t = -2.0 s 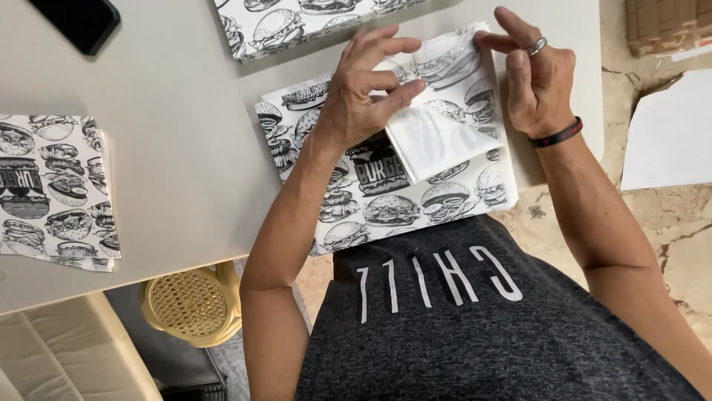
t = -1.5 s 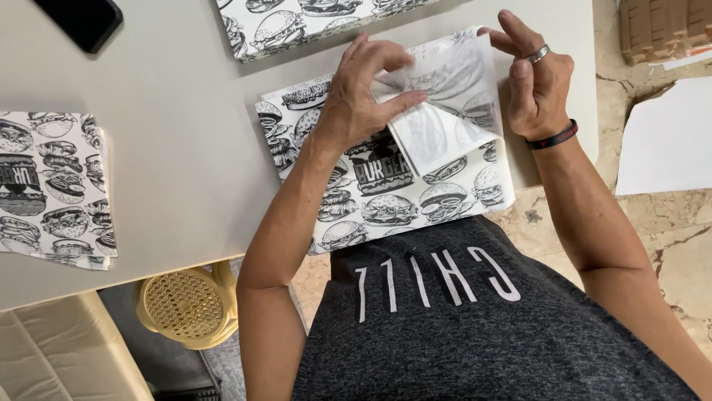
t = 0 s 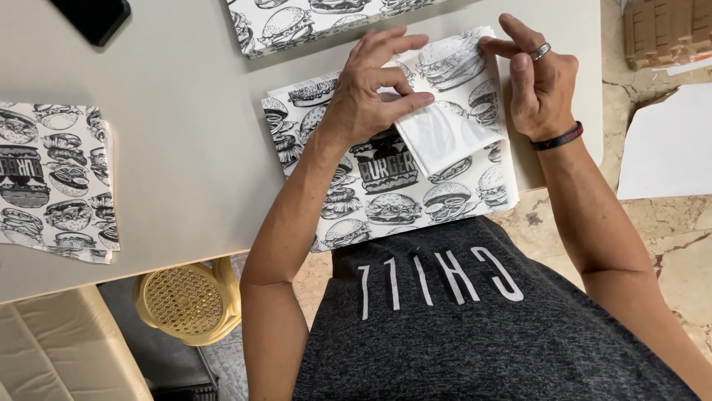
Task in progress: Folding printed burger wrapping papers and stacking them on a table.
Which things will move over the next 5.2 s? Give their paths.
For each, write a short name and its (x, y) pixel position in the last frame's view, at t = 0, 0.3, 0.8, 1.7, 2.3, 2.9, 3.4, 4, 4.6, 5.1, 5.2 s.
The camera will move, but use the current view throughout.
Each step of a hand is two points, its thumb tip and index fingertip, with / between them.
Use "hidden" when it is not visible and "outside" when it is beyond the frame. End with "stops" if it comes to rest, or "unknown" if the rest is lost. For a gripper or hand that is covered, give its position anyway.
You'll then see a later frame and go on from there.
left hand: (429, 102)/(409, 106) (429, 102)/(413, 95) (421, 92)/(409, 105) (427, 94)/(403, 101) (429, 99)/(412, 78) (429, 95)/(407, 100) (427, 102)/(416, 91) (429, 93)/(409, 99) (421, 92)/(407, 83) (426, 94)/(405, 99) (427, 95)/(406, 96)
right hand: (518, 58)/(506, 18) (508, 79)/(491, 33) (522, 61)/(510, 18) (520, 61)/(505, 16) (531, 64)/(514, 17) (511, 68)/(495, 24) (531, 66)/(514, 16) (512, 69)/(494, 25) (523, 67)/(512, 18) (506, 76)/(491, 31) (506, 79)/(489, 34)

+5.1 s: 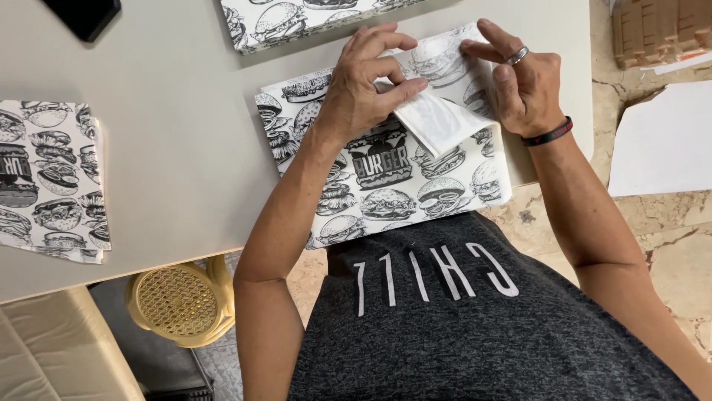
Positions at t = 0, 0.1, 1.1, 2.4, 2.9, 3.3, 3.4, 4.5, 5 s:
left hand: (422, 88)/(400, 92) (422, 89)/(401, 89) (424, 82)/(406, 56) (421, 79)/(398, 92) (420, 77)/(401, 86) (404, 65)/(400, 90) (414, 72)/(403, 89) (416, 71)/(404, 84) (411, 64)/(400, 56)
right hand: (501, 68)/(485, 23) (500, 71)/(483, 26) (512, 71)/(497, 19) (523, 49)/(505, 7) (503, 66)/(485, 23) (532, 46)/(514, 3) (528, 49)/(510, 5) (518, 51)/(501, 9) (529, 57)/(509, 9)

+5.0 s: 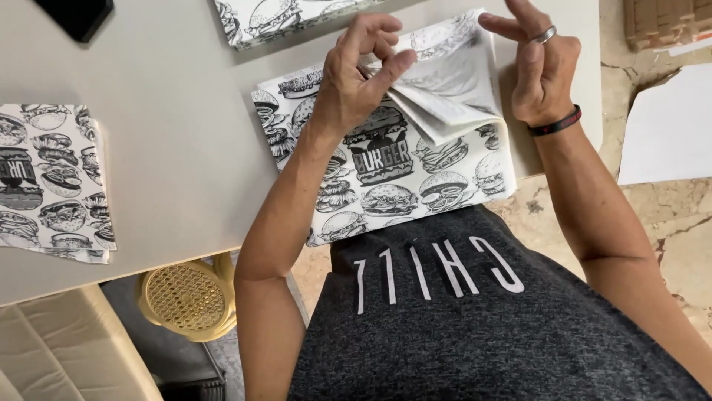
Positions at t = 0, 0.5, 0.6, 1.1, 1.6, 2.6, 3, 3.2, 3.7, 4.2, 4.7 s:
left hand: (405, 62)/(394, 54) (413, 66)/(398, 83) (413, 67)/(399, 81) (408, 69)/(399, 85) (413, 68)/(396, 83) (414, 69)/(398, 63) (411, 67)/(398, 81) stops
right hand: (527, 51)/(505, 1) (512, 47)/(490, 5) (510, 49)/(486, 7) (527, 43)/outside (507, 53)/(484, 10) (512, 61)/(488, 13) (520, 46)/(501, 1) (510, 50)/(490, 7) (530, 48)/(507, 0) (508, 55)/(484, 9) (526, 46)/outside

